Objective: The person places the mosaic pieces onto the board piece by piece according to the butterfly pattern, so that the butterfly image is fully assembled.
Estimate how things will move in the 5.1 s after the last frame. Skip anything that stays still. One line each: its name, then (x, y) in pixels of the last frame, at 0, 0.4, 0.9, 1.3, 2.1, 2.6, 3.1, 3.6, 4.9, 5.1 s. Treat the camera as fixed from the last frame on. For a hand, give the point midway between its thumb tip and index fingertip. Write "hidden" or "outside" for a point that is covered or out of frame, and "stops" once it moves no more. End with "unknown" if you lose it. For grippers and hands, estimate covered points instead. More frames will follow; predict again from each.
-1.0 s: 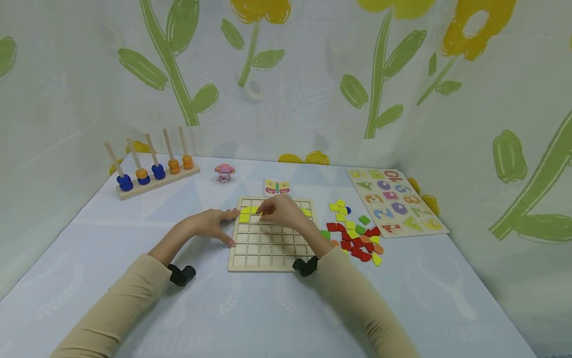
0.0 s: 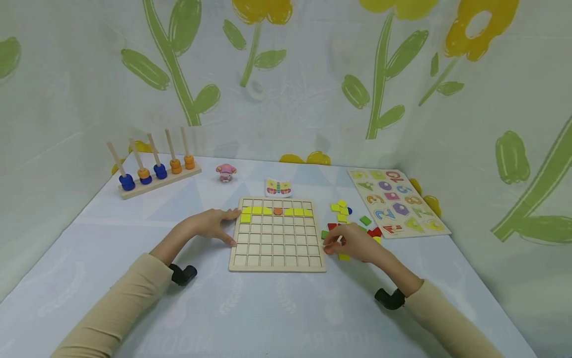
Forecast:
orange round tile: (329, 251) (330, 251) (333, 250) (335, 250) (321, 238) (286, 222) (263, 216) (257, 218) stops
right hand: (323, 251) (327, 255) (327, 254) (330, 253) (318, 237) (283, 221) (261, 215) (253, 218) (299, 216) (313, 216)

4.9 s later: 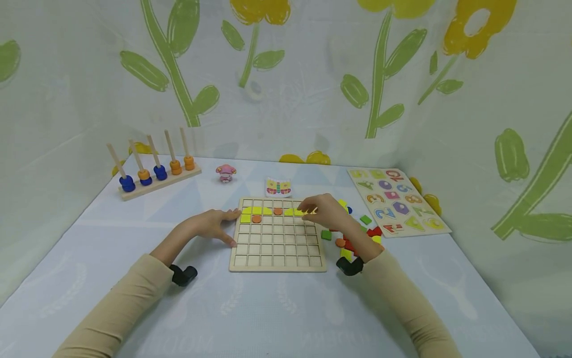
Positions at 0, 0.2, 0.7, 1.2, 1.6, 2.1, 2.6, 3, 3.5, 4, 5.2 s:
yellow square tile: (351, 225) (351, 225) (351, 225) (351, 225) (351, 224) (324, 216) (289, 213) (272, 216) (268, 219) stops
right hand: (299, 216) (312, 215) (339, 223) (349, 225) (347, 226) (322, 215) (286, 212) (270, 214) (266, 219) (276, 220) (325, 235)

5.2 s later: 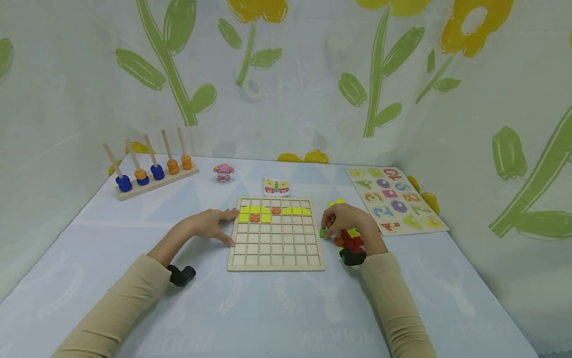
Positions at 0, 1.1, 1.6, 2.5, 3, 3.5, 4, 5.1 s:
green square tile: (324, 234) (308, 214) (287, 217) (276, 218) stops
right hand: (323, 234) (306, 212) (286, 215) (276, 216) (281, 216) (306, 209) (333, 210) (331, 208)

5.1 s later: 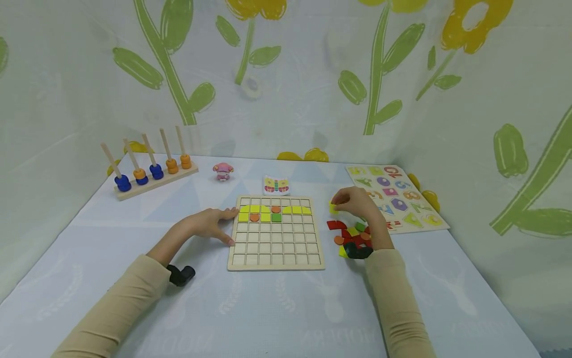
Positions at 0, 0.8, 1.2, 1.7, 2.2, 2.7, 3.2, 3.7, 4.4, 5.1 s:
yellow square tile: (333, 208) (295, 211) (289, 216) stops
orange round tile: (339, 240) (339, 240) (339, 240) (339, 240) (339, 240) (339, 240) (339, 240) (339, 238) (321, 227) (299, 217)
right hand: (331, 206) (295, 209) (288, 214) (286, 215) (294, 215) (320, 225) (335, 242) (335, 243) (316, 229) (294, 219)

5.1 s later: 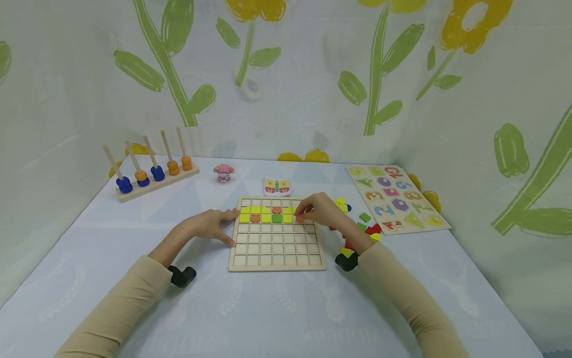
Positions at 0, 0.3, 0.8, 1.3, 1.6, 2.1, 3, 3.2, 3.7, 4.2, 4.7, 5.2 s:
yellow square tile: hidden hidden hidden hidden hidden (334, 205) (334, 206) (335, 205) (323, 208) (312, 217) stops
right hand: (295, 219) (295, 217) (296, 218) (314, 208) (325, 203) (331, 207) (331, 206) (331, 205) (322, 205) (310, 214) (306, 215) (306, 218)

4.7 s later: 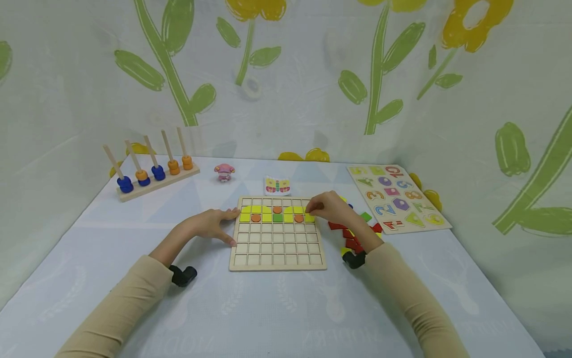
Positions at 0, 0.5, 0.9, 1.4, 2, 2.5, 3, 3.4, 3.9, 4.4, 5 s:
small yellow mosaic piece: (377, 237) (377, 237) (377, 237) (377, 237) (377, 237) (376, 237) (377, 237) (368, 228) (329, 224) (292, 224) (255, 225)
right hand: (306, 215) (307, 218) (319, 213) (346, 222) (379, 237) (377, 238) (378, 238) (368, 228) (329, 221) (290, 222) (251, 223)

